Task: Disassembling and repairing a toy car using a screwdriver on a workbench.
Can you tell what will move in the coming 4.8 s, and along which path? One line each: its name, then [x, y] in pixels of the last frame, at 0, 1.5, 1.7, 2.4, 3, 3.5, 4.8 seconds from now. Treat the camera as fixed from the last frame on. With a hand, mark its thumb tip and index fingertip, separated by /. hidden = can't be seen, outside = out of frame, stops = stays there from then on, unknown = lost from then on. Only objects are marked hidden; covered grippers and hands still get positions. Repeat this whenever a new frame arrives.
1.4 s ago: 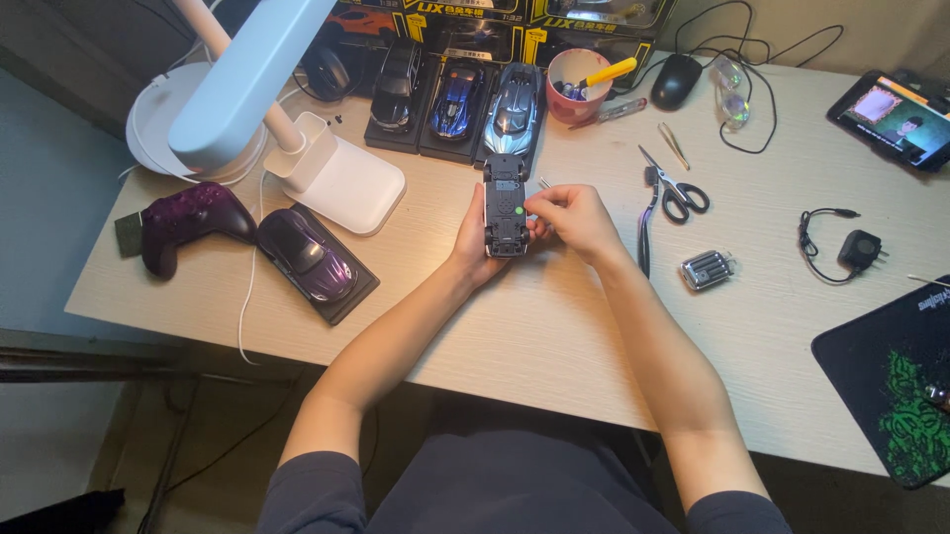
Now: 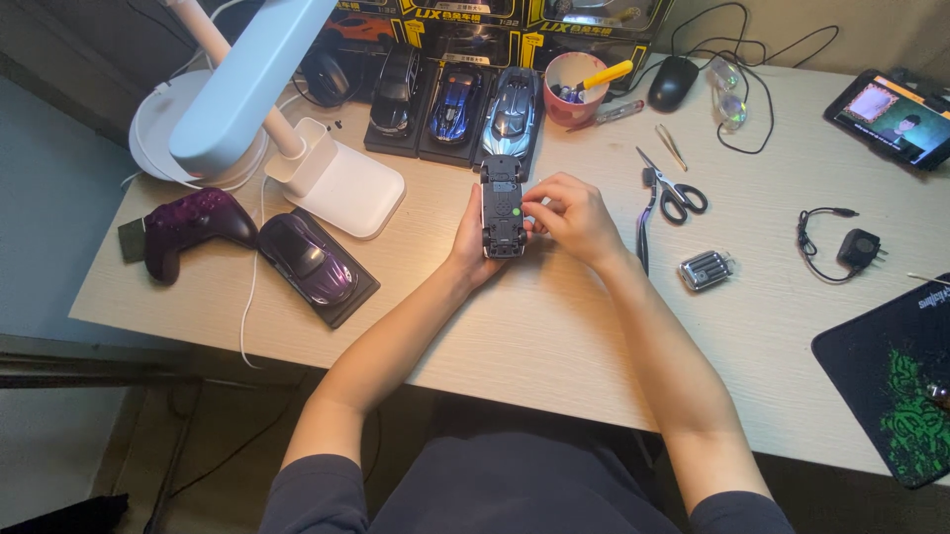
green-handled screwdriver: hidden [581, 222] [574, 221] [593, 166] [559, 180] [558, 181] [572, 196]
right hand: [529, 203]/[523, 200] [562, 204]/[566, 191] [578, 255]/[595, 221] [605, 164]/[622, 141] [570, 176]/[572, 153] [566, 176]/[570, 154] [573, 172]/[609, 188]

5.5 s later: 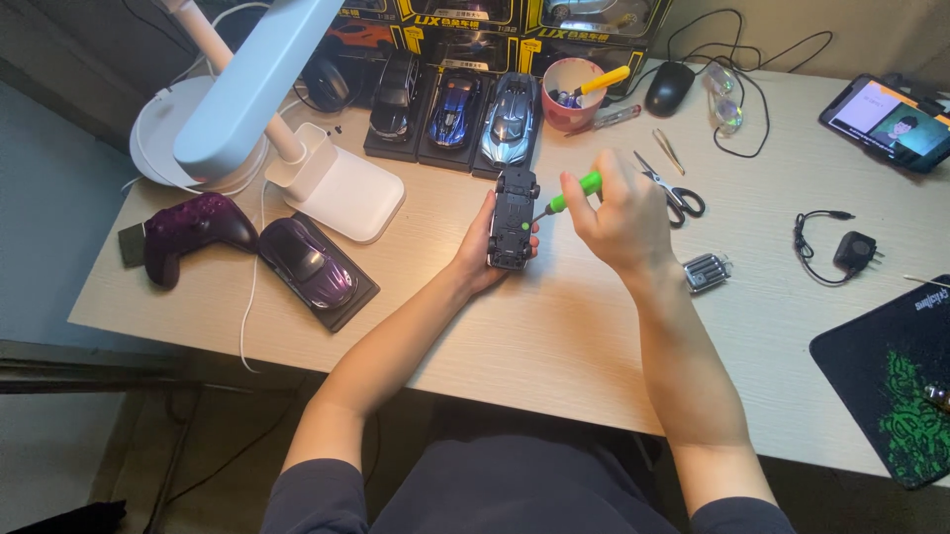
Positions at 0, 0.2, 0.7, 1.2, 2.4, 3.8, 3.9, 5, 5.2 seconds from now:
right hand: [568, 175]/[596, 186] [560, 175]/[596, 184] [585, 176]/[598, 180] [580, 172]/[613, 188] [580, 174]/[611, 185] [586, 186]/[609, 181] [591, 186]/[616, 193] [587, 195]/[615, 186] [571, 195]/[616, 205]

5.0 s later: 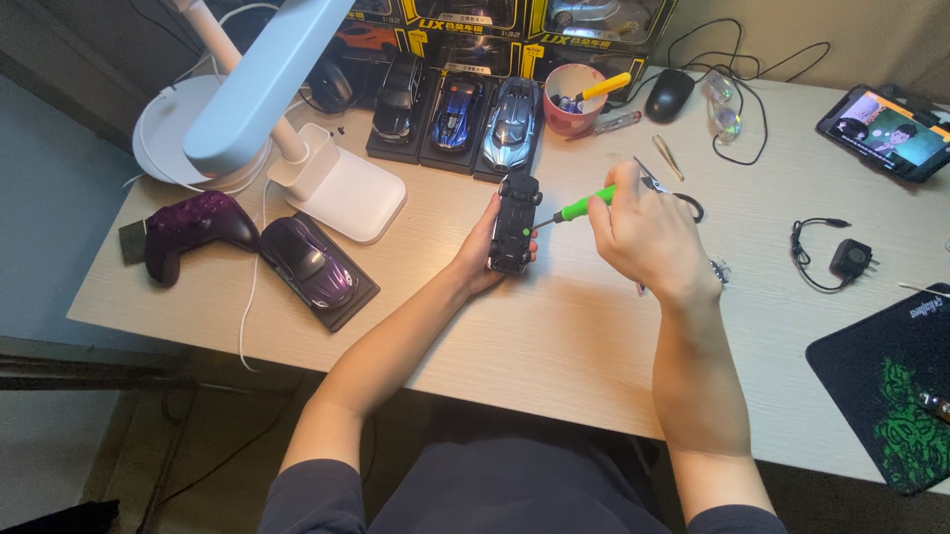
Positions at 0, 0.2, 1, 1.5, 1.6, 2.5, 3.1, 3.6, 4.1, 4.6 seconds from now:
black and white toy car: [515, 224] [517, 224] [514, 226] [514, 225] [515, 225] [521, 232] [522, 234] [527, 238] stops
green-handled screwdriver: [579, 208] [577, 214] [574, 220] [573, 218] [574, 218] [602, 171] [585, 176] [586, 182] stops
left hand: [496, 193]/[534, 220] [496, 193]/[534, 221] [496, 193]/[533, 222] [498, 194]/[534, 223] [498, 194]/[534, 224] [509, 198]/[543, 226] [513, 202]/[546, 227] [521, 207]/[549, 224] [527, 212]/[541, 215] [527, 212]/[541, 215]
right hand: [587, 199]/[615, 190] [571, 198]/[615, 208] [577, 204]/[616, 211] [574, 218]/[601, 208] [569, 217]/[604, 211] [616, 163]/[625, 159] [592, 173]/[605, 167] [584, 176]/[605, 179] [595, 183]/[620, 181] [592, 170]/[622, 183]

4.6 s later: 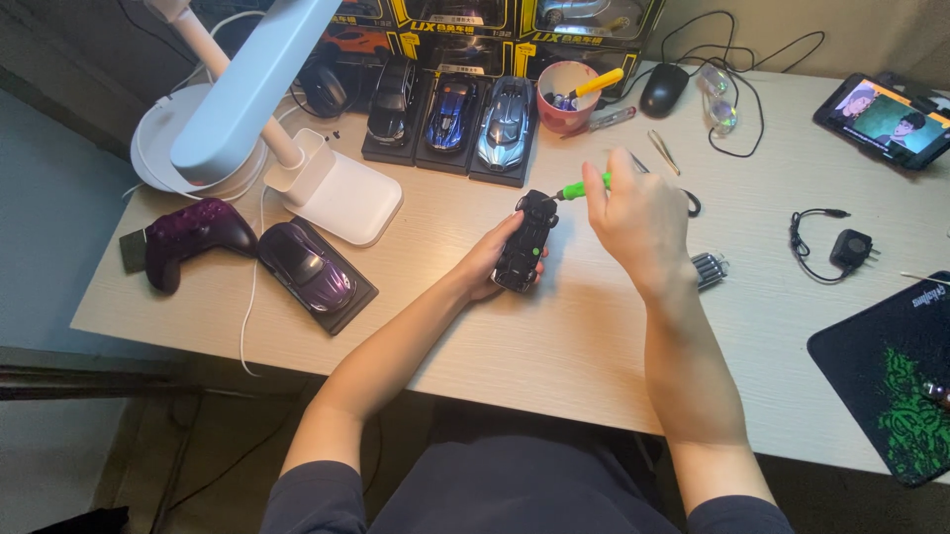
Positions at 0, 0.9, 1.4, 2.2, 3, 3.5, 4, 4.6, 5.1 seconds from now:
left hand: [524, 213]/[537, 216] [535, 237]/[537, 226] [532, 244]/[536, 229] stops
right hand: [586, 170]/[616, 181] [606, 168]/[628, 187] [581, 170]/[625, 177] [591, 166]/[629, 176] [596, 176]/[620, 169] [593, 172]/[632, 179] [584, 172]/[624, 181] [595, 162]/[632, 183] [584, 161]/[627, 179]

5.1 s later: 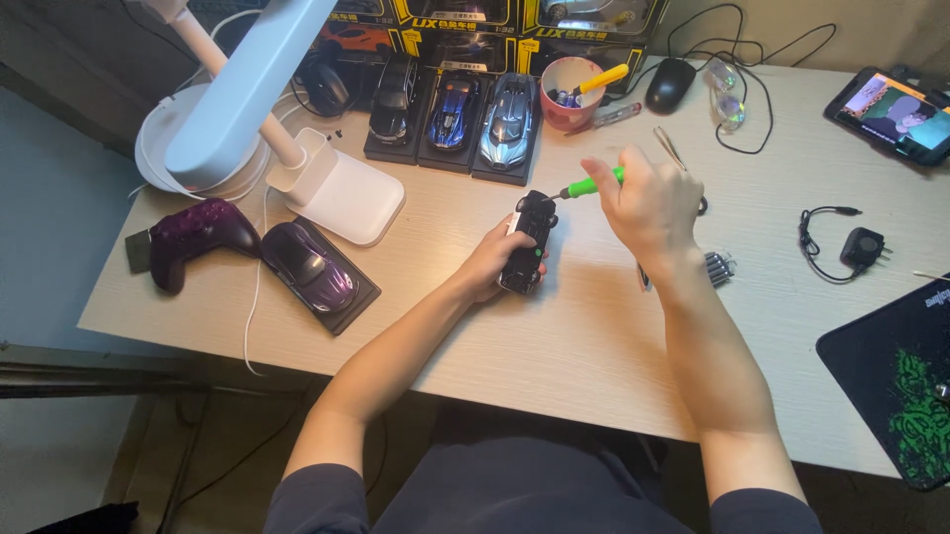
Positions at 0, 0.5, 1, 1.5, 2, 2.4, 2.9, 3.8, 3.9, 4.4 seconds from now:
right hand: [588, 159]/[632, 177] [598, 168]/[623, 165] [605, 166]/[631, 172] [587, 176]/[625, 178] [585, 178]/[623, 178] [595, 182]/[618, 172] [594, 189]/[616, 177] [598, 178]/[619, 164] [601, 173]/[623, 162] [601, 193]/[617, 172]

